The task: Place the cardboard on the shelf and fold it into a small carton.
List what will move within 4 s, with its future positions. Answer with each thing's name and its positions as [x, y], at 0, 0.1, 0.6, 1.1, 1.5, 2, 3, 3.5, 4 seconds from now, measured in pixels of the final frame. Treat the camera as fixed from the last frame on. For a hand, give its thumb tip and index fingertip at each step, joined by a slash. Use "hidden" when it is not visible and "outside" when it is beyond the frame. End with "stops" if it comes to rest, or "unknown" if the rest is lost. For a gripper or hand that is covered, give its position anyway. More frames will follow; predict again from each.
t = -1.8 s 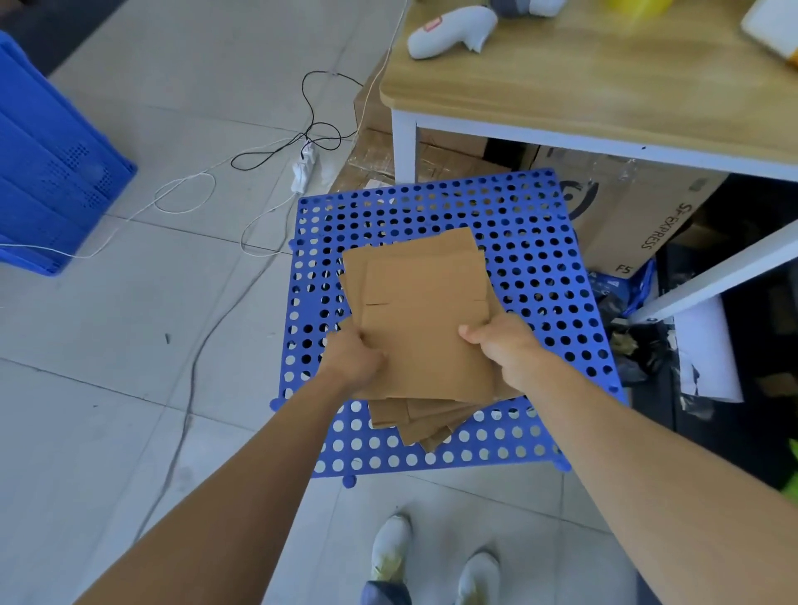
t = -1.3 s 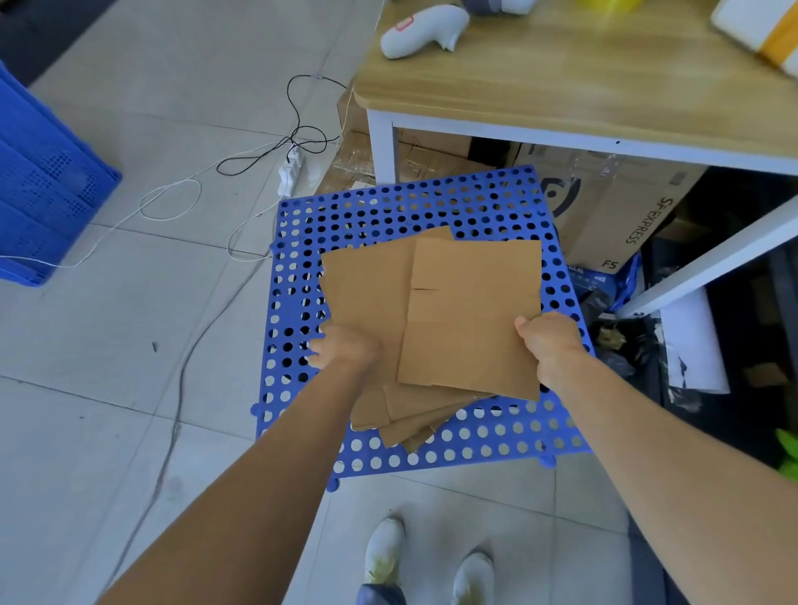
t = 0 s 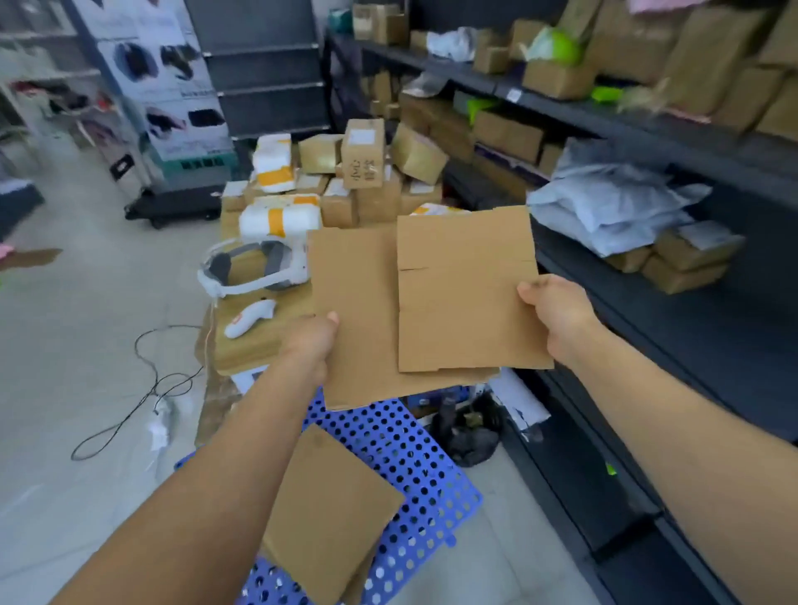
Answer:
small cardboard carton: [470, 291] [521, 286] outside hidden outside outside hidden hidden hidden
larger flattened cardboard: [387, 314] [429, 307] outside outside outside outside outside stops
left hand: [335, 311]/[330, 313] [375, 294]/[367, 295] outside/[784, 387] outside outside outside outside outside outside
right hand: [520, 281]/[517, 283] [582, 279]/[579, 283] outside unknown

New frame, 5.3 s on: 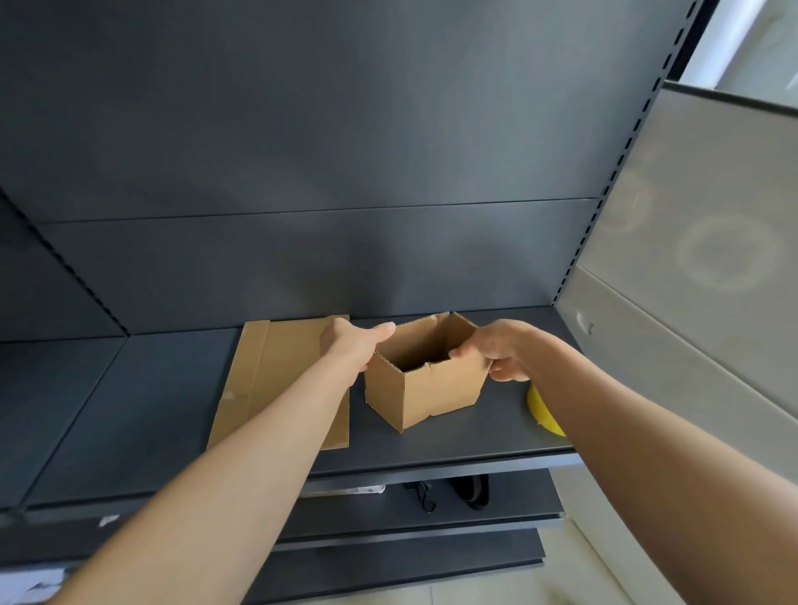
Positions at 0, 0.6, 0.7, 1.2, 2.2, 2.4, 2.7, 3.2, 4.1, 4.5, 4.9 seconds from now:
left hand: [389, 324]/[353, 326] [398, 330]/[361, 325] [398, 330]/[370, 323] [378, 351]/[371, 314] [381, 351]/[378, 308] [381, 352]/[380, 310] [381, 349]/[382, 309] [379, 340]/[378, 321] [392, 347]/[381, 309] [389, 345]/[389, 314] [404, 338]/[393, 336]
right hand: [448, 358]/[473, 343] [456, 326]/[473, 360] [452, 324]/[465, 357] [462, 318]/[473, 345] [466, 316]/[473, 342] [467, 312]/[473, 343] [466, 313]/[472, 344] [465, 315]/[474, 342] [474, 326]/[471, 322] [477, 334]/[466, 311] [475, 332]/[468, 314]

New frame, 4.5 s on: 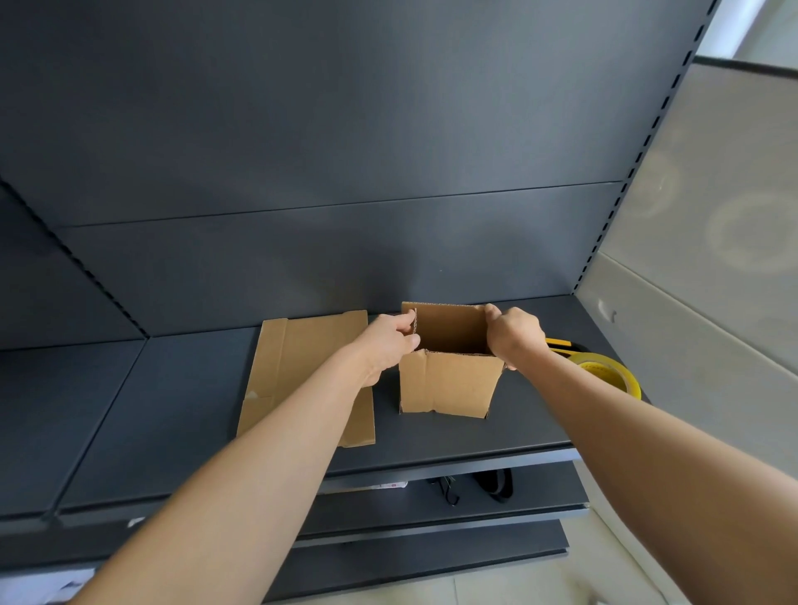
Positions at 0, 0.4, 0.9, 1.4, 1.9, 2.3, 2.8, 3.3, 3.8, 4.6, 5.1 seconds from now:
left hand: [415, 340]/[413, 308] [429, 333]/[417, 330] [433, 347]/[423, 336] [433, 356]/[433, 323] [434, 363]/[448, 313] [463, 348]/[447, 312] [463, 357]/[450, 315] [460, 351]/[451, 314] [441, 363]/[428, 315] [432, 350]/[409, 329] [430, 356]/[394, 296]
right hand: [504, 326]/[491, 302] [501, 324]/[492, 305] [499, 326]/[492, 338] [492, 325]/[480, 338] [487, 315]/[479, 338] [480, 316]/[474, 335] [472, 317]/[469, 331] [468, 356]/[464, 349] [464, 353]/[463, 350] [475, 293]/[474, 332] [472, 293]/[471, 328]

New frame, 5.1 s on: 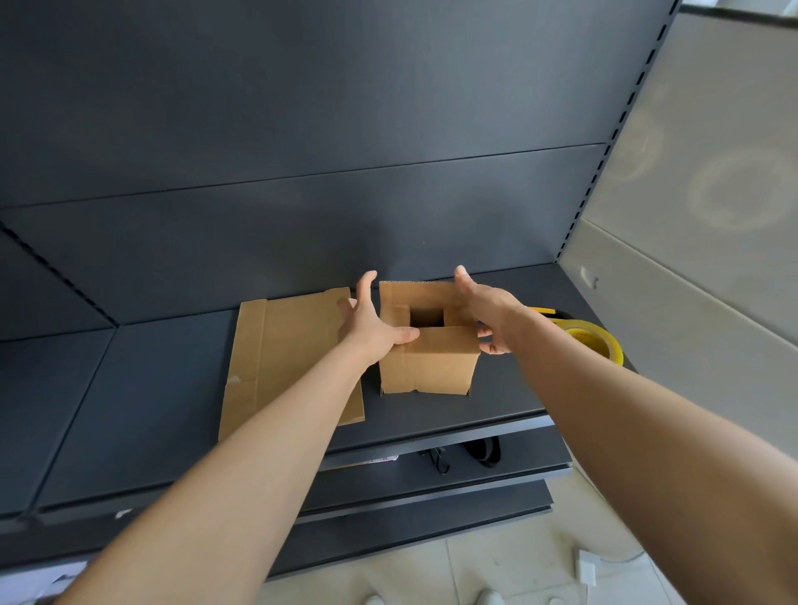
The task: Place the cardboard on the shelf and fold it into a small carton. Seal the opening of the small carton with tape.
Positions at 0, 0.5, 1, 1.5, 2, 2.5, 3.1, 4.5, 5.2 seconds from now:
small cardboard carton: [429, 339] [430, 343] [429, 352] [432, 350] [432, 350] [437, 351] [442, 349] [436, 351] [434, 351]
yellow tape roll: [585, 347] [585, 347] [585, 347] [585, 347] [585, 347] [585, 347] [624, 355] [530, 367] [520, 371]
left hand: [417, 330]/[376, 270] [416, 330]/[395, 288] [403, 318]/[403, 319] [404, 318]/[392, 305] [408, 319]/[395, 310] [410, 319]/[418, 309] [417, 315]/[427, 313] [418, 317]/[389, 306] [427, 328]/[384, 310]
right hand: [457, 264]/[457, 299] [453, 292]/[447, 301] [449, 331]/[453, 304] [451, 321]/[457, 321] [449, 322]/[455, 325] [528, 313]/[526, 316] [581, 369]/[576, 371] [507, 348]/[502, 343] [446, 328]/[457, 313]

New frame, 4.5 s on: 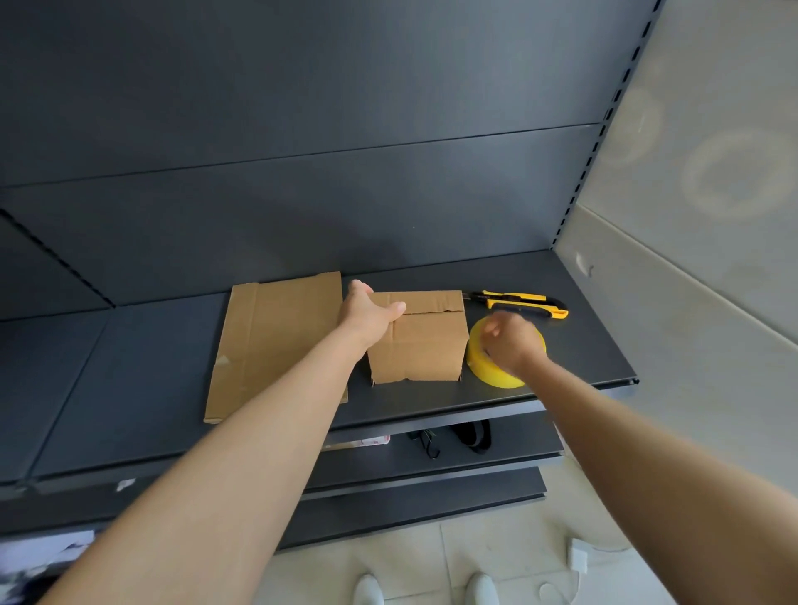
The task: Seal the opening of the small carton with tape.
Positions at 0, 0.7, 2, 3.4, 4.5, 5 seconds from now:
yellow tape roll: [505, 351] [499, 356] [499, 356] [499, 356] [483, 272] [440, 284]
left hand: [399, 301]/[372, 289] [408, 312]/[368, 293] [394, 316]/[369, 312] [416, 307]/[397, 288] [401, 300]/[397, 289] [371, 259]/[381, 274]
right hand: [491, 334]/[487, 329] [426, 312]/[439, 297] [441, 315]/[446, 305] [446, 317]/[448, 316] [486, 239]/[484, 242] [435, 243]/[439, 250]

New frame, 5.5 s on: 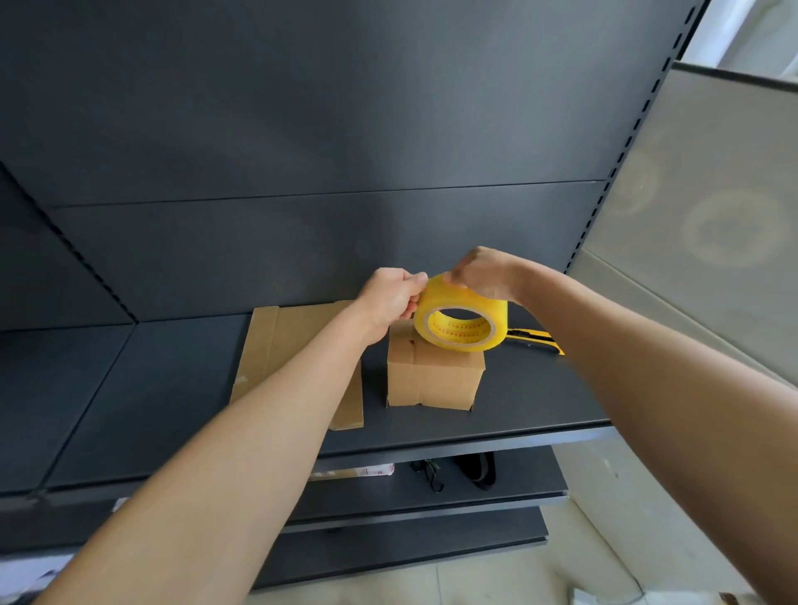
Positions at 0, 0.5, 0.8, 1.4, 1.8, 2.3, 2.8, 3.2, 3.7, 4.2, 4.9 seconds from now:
small cardboard carton: [434, 365] [434, 365] [434, 365] [434, 365] [434, 365] [427, 366] [418, 363] [419, 362] [422, 362] [428, 361] [427, 356]
yellow tape roll: [460, 313] [449, 309] [473, 311] [479, 316] [491, 317] [456, 314] [440, 309] [439, 307] [436, 304] [437, 309] [495, 315]
left hand: [421, 277]/[417, 297] [401, 294]/[404, 306] [412, 298]/[416, 311] [430, 302]/[422, 312] [406, 311]/[400, 315] [374, 327]/[368, 329] [362, 335]/[357, 335] [376, 337]/[364, 339] [377, 327]/[374, 320] [432, 361]/[408, 302] [426, 361]/[408, 310]
right hand: [445, 267]/[456, 286] [428, 265]/[447, 291] [453, 276]/[475, 295] [434, 290]/[466, 291] [440, 307]/[474, 298] [415, 311]/[418, 302] [393, 320]/[398, 300] [397, 309]/[398, 299] [394, 311]/[399, 292] [392, 309]/[410, 298] [439, 314]/[476, 294]

